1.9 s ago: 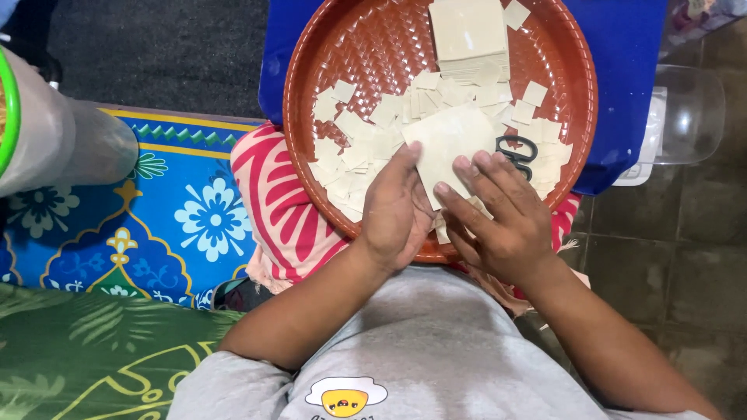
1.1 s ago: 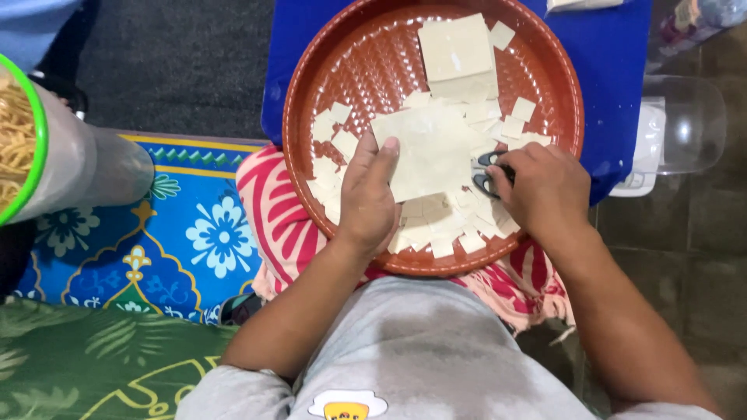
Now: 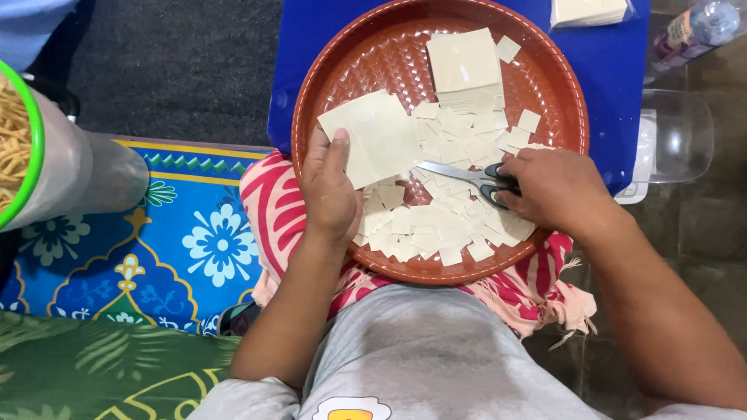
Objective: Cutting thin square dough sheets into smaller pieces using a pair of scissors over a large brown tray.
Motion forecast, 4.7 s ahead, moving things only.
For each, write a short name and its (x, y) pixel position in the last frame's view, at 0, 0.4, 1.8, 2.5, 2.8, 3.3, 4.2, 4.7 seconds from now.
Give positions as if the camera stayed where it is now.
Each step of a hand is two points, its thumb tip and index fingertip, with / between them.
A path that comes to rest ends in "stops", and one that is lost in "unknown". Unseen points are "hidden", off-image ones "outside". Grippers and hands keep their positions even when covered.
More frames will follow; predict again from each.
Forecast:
black-handled scissors: (476, 177) (480, 175) (483, 257) (487, 255) (488, 253) (489, 250) (490, 248) (493, 245)
thin square dough sheets: (371, 138) (362, 142) (497, 102) (512, 121) (513, 124) (516, 124) (516, 133) (521, 141)
left hand: (335, 131)/(337, 106) (332, 143)/(334, 111) (441, 110)/(462, 69) (463, 123)/(486, 81) (465, 126)/(487, 85) (463, 125)/(490, 88) (477, 126)/(500, 79) (481, 138)/(503, 100)
right hand: (510, 197)/(508, 175) (509, 197)/(514, 162) (466, 315)/(485, 274) (466, 304)/(491, 274) (470, 301)/(496, 272) (469, 301)/(493, 276) (467, 304)/(494, 270) (468, 301)/(490, 269)

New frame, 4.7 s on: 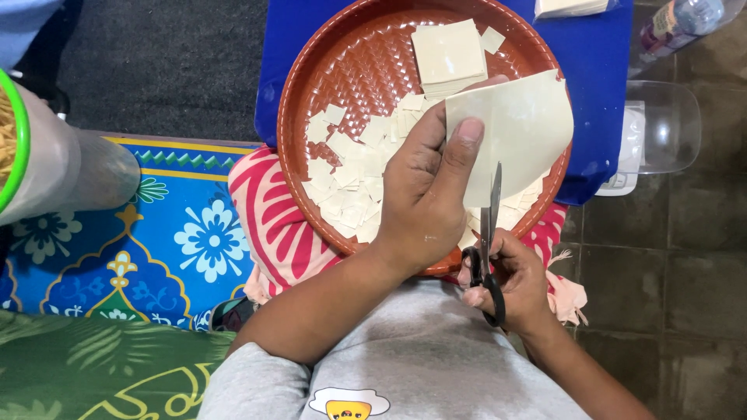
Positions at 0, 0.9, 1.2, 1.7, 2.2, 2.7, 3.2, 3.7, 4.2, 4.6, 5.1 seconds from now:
black-handled scissors: (487, 241) (485, 238) (488, 236) (494, 238) (495, 237) (492, 234) (493, 231) (489, 227) (464, 220) (451, 216) (517, 197)
thin square dough sheets: (511, 136) (511, 134) (515, 146) (520, 160) (523, 161) (516, 161) (513, 175) (506, 174) (465, 171) (453, 166) (442, 161)
left hand: (472, 134)/(493, 97) (471, 134)/(491, 88) (477, 143)/(498, 101) (485, 164)/(506, 129) (486, 166)/(507, 126) (478, 161)/(502, 138) (479, 172)/(501, 136) (470, 169)/(492, 139) (432, 154)/(449, 153) (418, 142)/(428, 138) (405, 141)/(418, 132)
right hand: (462, 297)/(484, 266) (461, 295)/(490, 264) (463, 292)/(484, 264) (469, 293)/(481, 258) (475, 299)/(491, 267) (466, 292)/(490, 266) (472, 285)/(479, 243) (465, 276)/(475, 236) (444, 253)/(469, 261) (438, 235)/(458, 258) (462, 230)/(490, 220)

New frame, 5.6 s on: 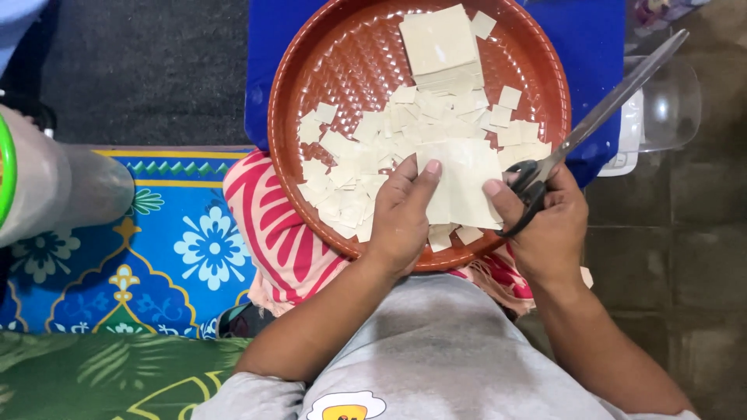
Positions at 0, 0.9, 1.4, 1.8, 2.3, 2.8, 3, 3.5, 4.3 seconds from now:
black-handled scissors: (560, 154) (581, 169) (574, 172) (577, 175) (597, 181) (598, 184) (601, 187) (604, 152) (566, 172)
thin square dough sheets: (461, 182) (491, 184) (490, 189) (494, 189) (510, 192) (512, 193) (514, 194) (501, 172) (480, 176)
narrow dough strip: hidden (411, 180) (402, 184) (398, 180) (346, 27) (353, 25) (355, 48) stops
narrow dough strip: hidden hidden hidden hidden (346, 14) (351, 2) outside (462, 166) (452, 171)
left hand: (433, 164)/(444, 152) (389, 144)/(434, 158) (388, 147)/(423, 173) (386, 151)/(418, 165) (332, 23)/(359, 19) (347, 4)/(358, 1) (342, 3)/outside (453, 138)/(454, 141) (437, 151)/(440, 140)
right hand: (487, 186)/(516, 180) (498, 189)/(535, 183) (494, 194)/(531, 188) (500, 193)/(537, 189) (523, 201)/(553, 188) (523, 204)/(556, 190) (523, 205)/(557, 193) (511, 173)/(549, 165) (481, 176)/(516, 174)

